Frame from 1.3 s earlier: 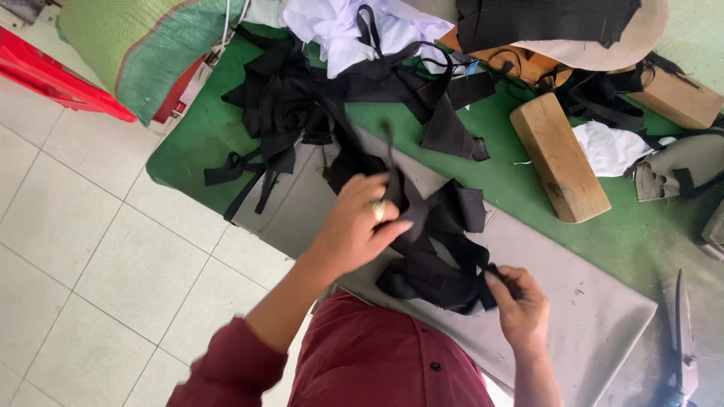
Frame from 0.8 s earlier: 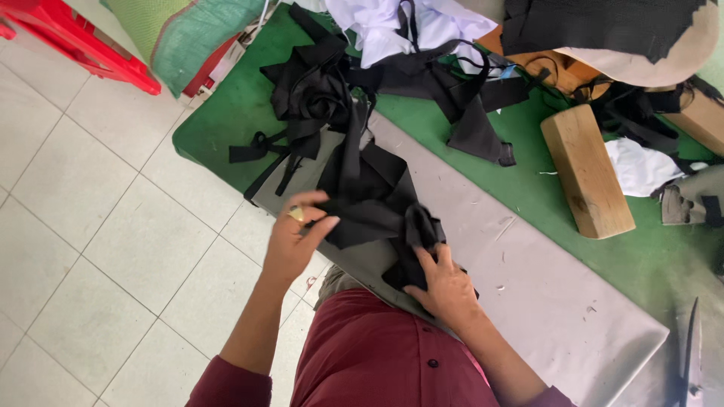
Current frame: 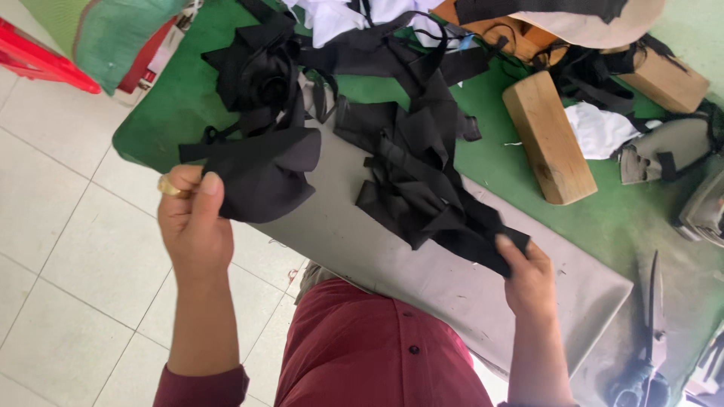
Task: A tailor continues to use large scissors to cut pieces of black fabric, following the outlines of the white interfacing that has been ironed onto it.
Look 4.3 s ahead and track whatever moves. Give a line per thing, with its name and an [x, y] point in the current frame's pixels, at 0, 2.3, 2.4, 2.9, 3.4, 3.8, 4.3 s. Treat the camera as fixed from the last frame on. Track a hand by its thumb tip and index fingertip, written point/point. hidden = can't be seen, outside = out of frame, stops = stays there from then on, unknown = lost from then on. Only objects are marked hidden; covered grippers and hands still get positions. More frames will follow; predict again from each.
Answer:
tangled pile of black fabric scraps: [260, 119] [278, 92] [271, 88] [279, 94] [292, 93] [269, 90] [269, 90]
rectangular black fabric piece: hidden hidden hidden hidden hidden [282, 272] [470, 281]
long tapered black fabric strip: [458, 226] [548, 281] [545, 288] [439, 326] [405, 260] [427, 190] [427, 190]
left hand: [211, 182]/[217, 191] [156, 77]/[154, 64] [143, 82]/[132, 68] [429, 140]/[404, 130] [294, 49]/[277, 46] [367, 227]/[359, 215] [390, 245]/[388, 247]
right hand: [500, 242]/[500, 242] [693, 347]/[698, 332] [676, 345]/[680, 326] [541, 387]/[516, 372] [478, 262]/[465, 248] [457, 264]/[488, 227] [509, 296]/[508, 302]

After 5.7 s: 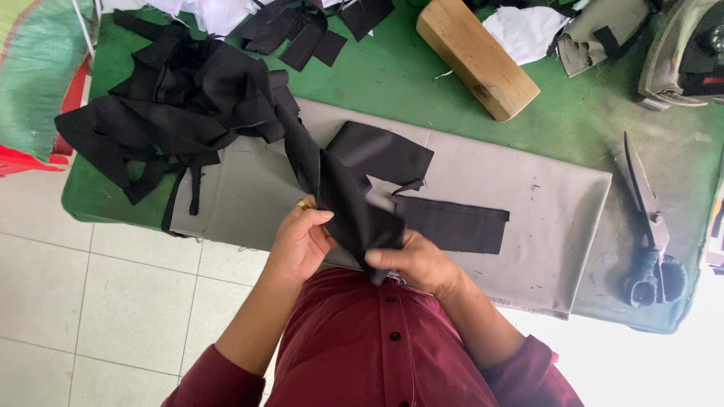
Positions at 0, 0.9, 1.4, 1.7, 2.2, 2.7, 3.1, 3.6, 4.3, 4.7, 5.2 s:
tangled pile of black fabric scraps: [175, 102] [175, 102] [163, 113] [168, 122] [159, 120] [173, 131] [149, 154] [169, 157] [197, 126] [261, 113] [269, 100]
long tapered black fabric strip: [382, 153] [382, 153] [375, 166] [412, 173] [482, 225] [464, 211] [464, 97] [439, 138] [354, 159] hidden hidden
black fabric strip with wide end: [351, 203] [397, 134] [349, 69] [349, 69] [349, 69] [349, 69] [349, 69] [349, 69] [349, 69] hidden hidden
left hand: [333, 216]/[329, 207] [224, 150]/[219, 143] [273, 142]/[266, 145] [247, 210]/[241, 202] [328, 228]/[320, 238] [231, 112]/[222, 122] [68, 198]/[62, 204] [171, 241]/[158, 233] [188, 140]/[183, 149] [323, 170]/[326, 167] [114, 80]/[113, 72]
right hand: [371, 266]/[369, 257] [426, 141]/[437, 145] [392, 179]/[412, 150] [446, 185]/[455, 170] [556, 194]/[552, 171] [488, 195]/[490, 182] [518, 120]/[535, 85] [478, 128]/[483, 124] [313, 235]/[341, 169] [369, 85]/[375, 65] [305, 207]/[318, 140]

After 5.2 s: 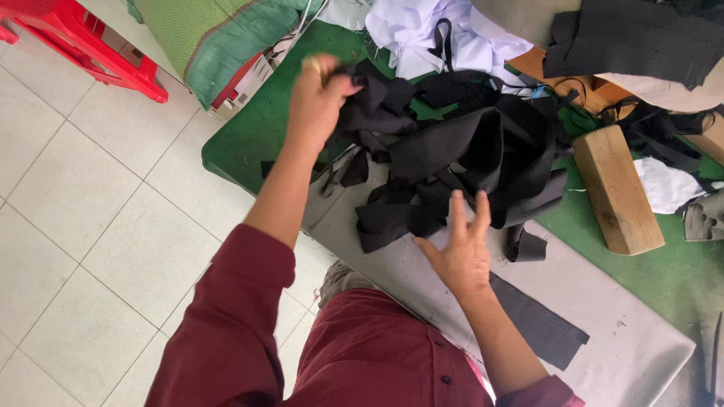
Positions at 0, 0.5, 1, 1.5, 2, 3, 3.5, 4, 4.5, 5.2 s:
tangled pile of black fabric scraps: [452, 153] [437, 159] [455, 130] [533, 166] [473, 182] [458, 179] [458, 179] [458, 179] [458, 179] [483, 168]
wide notched black fabric strip: hidden hidden [414, 65] [495, 177] [539, 184] [510, 273] [497, 269] [490, 266] [518, 302] [594, 338]
left hand: [344, 85]/[343, 78] [301, 116]/[314, 78] [376, 35]/[362, 44] [484, 174]/[482, 172] [383, 136]/[406, 135] [432, 249]/[425, 247] [403, 238]/[394, 239] [419, 237]/[421, 233] [481, 356]/[475, 350] [509, 208]/[497, 212]
right hand: [416, 246]/[460, 197] [450, 228]/[450, 217] [418, 246]/[430, 208] [476, 188]/[496, 144] [670, 279]/[659, 248] [566, 342]/[566, 334] [538, 311]/[539, 302] [506, 313]/[506, 306] [499, 316]/[481, 337] [634, 392]/[618, 361]

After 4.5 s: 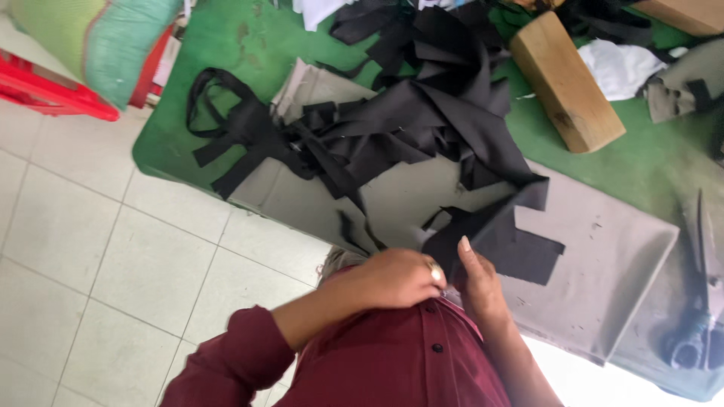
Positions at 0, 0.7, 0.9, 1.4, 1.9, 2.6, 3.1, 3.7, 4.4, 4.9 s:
tangled pile of black fabric scraps: [390, 119] [394, 100] [390, 110] [391, 106] [380, 77] [378, 62] [329, 78] [346, 84] [376, 80] [358, 67]
wide notched black fabric strip: [475, 232] [549, 249] [581, 247] [517, 248] [456, 238] [491, 222] [515, 197] [371, 61] hidden hidden
narrow looped black fabric scrap: hidden hidden hidden hidden hidden hidden hidden [366, 189] [394, 207] [464, 224]
left hand: [440, 294]/[435, 289] [433, 137]/[423, 145] [510, 243]/[500, 236] [297, 162]/[293, 158] [201, 21]/[201, 9] [336, 129]/[326, 140] [247, 97]/[247, 96] [412, 258]/[413, 255] [338, 103]/[335, 95] [370, 113]/[365, 95]
right hand: [463, 251]/[451, 275] [593, 292]/[574, 266] [628, 293]/[602, 238] [574, 296]/[558, 289] [476, 275]/[479, 287] [516, 236]/[515, 238] [562, 210]/[559, 205] [400, 103]/[439, 15] [444, 256]/[445, 244] [527, 274]/[524, 276]

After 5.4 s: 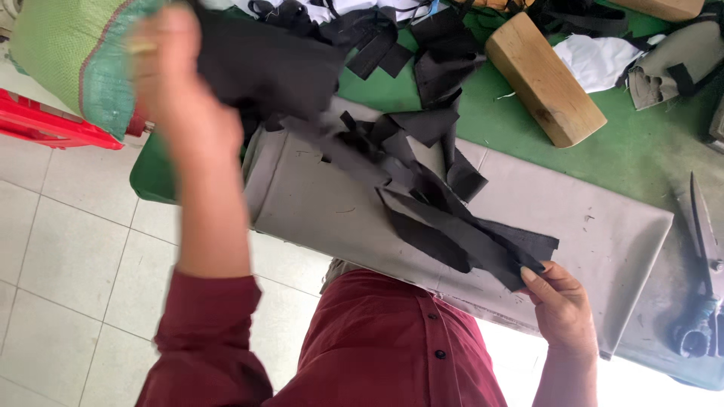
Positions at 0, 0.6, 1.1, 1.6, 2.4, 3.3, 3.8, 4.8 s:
tangled pile of black fabric scraps: [283, 74] [283, 92] stops
black fabric strip with wide end: [443, 79] [450, 76] [484, 49] [464, 156] [548, 258] [658, 281] [576, 254] [447, 228]
narrow looped black fabric scrap: [452, 232] [411, 221] [409, 225] [418, 235] [393, 213] [352, 168] hidden hidden
left hand: [193, 28]/[188, 35] [430, 108]/[420, 102] [442, 33]/[430, 40] [425, 142]/[451, 126] [442, 279]/[462, 259] [430, 205]/[439, 198] [497, 295]/[524, 242] [353, 213]/[350, 205]
right hand: [527, 280]/[525, 280] [434, 291]/[439, 295] [440, 289]/[447, 295] [475, 250]/[478, 226] [580, 268]/[578, 273] outside [604, 259]/[623, 247] [532, 275]/[543, 278]

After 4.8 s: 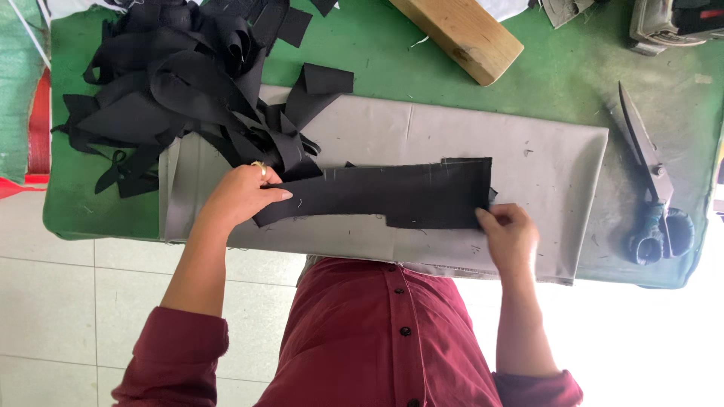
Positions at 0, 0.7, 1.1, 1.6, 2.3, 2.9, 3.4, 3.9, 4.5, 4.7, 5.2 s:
tangled pile of black fabric scraps: [175, 96] [175, 96] [175, 96] [175, 96] [175, 96] [175, 96] [175, 96] [165, 77] [205, 66] [199, 64] [182, 71]
rectangular black fabric piece: hidden [555, 162] [493, 117] [493, 117] [493, 117] [492, 119] [501, 163] [402, 223] [443, 249] [434, 249] [434, 234]
black fabric strip with wide end: [385, 194] [371, 194] [371, 194] [384, 194] [395, 196] [391, 197] [302, 37] [329, 70] hidden hidden hidden
left hand: [285, 202]/[282, 194] [377, 228]/[377, 200] [379, 248]/[383, 209] [374, 250]/[378, 209] [367, 241]/[366, 200] [364, 211]/[365, 211] [325, 83]/[291, 31] [277, 69]/[267, 63] [334, 191]/[337, 167] [270, 109]/[247, 101] [405, 241]/[386, 230]
right hand: [485, 220]/[495, 219] [592, 175]/[631, 157] [438, 194]/[487, 173] [479, 197]/[495, 189] [484, 207]/[492, 212] [479, 140]/[499, 142] [512, 166]/[530, 142] [419, 223]/[419, 177] [454, 246]/[435, 212] [443, 246]/[419, 213] [465, 226]/[449, 202]

